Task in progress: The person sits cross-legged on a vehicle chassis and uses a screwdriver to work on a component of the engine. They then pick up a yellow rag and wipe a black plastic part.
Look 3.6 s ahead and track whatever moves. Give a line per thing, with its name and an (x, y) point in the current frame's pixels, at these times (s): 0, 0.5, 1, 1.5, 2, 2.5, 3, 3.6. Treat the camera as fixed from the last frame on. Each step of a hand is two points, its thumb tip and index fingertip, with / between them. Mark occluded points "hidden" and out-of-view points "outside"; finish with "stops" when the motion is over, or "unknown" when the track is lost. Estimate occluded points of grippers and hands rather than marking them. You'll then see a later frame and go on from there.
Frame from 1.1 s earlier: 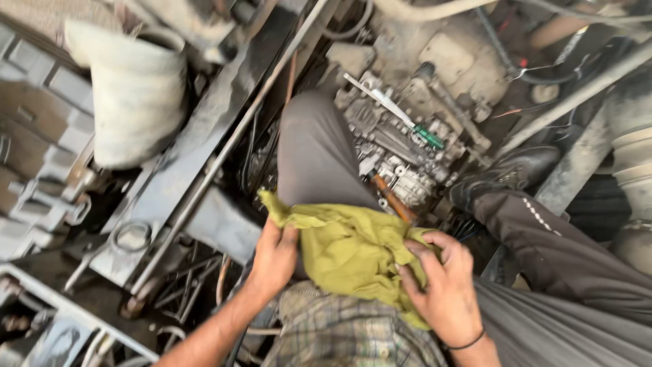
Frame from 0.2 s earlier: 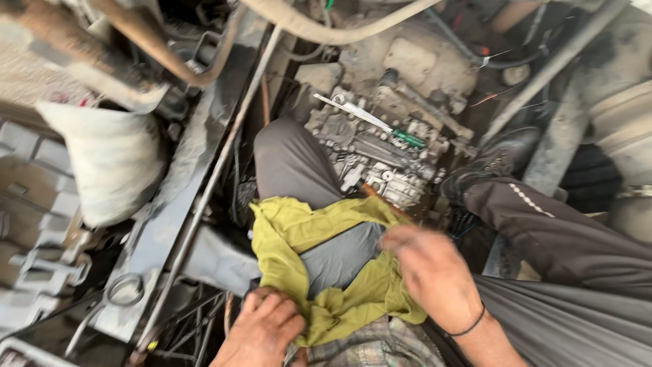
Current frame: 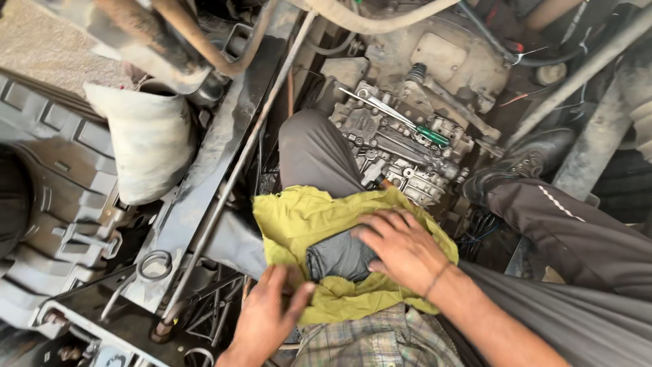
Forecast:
yellow-green rag: (341, 224) (342, 228) (292, 258) stops
dark gray plastic bag: (341, 255) (370, 254) (369, 234) (358, 260) (363, 264) (350, 238) (375, 258) (381, 300)
smartphone in orange case: hidden hidden hidden hidden (352, 257) hidden hidden (445, 200)
left hand: (310, 293)/(293, 274) (308, 295)/(302, 250) (371, 271)/(377, 270) (333, 269)/(325, 265) (336, 250)/(341, 248) (343, 248)/(334, 270) (311, 213)/(324, 218) (342, 220)/(354, 204)
right hand: (375, 267)/(361, 234) (391, 260)/(388, 237) (426, 240)/(416, 233) (397, 248)/(377, 230) (395, 257)/(405, 240) (360, 242)/(367, 244) (388, 255)/(390, 234) (482, 249)/(479, 226)

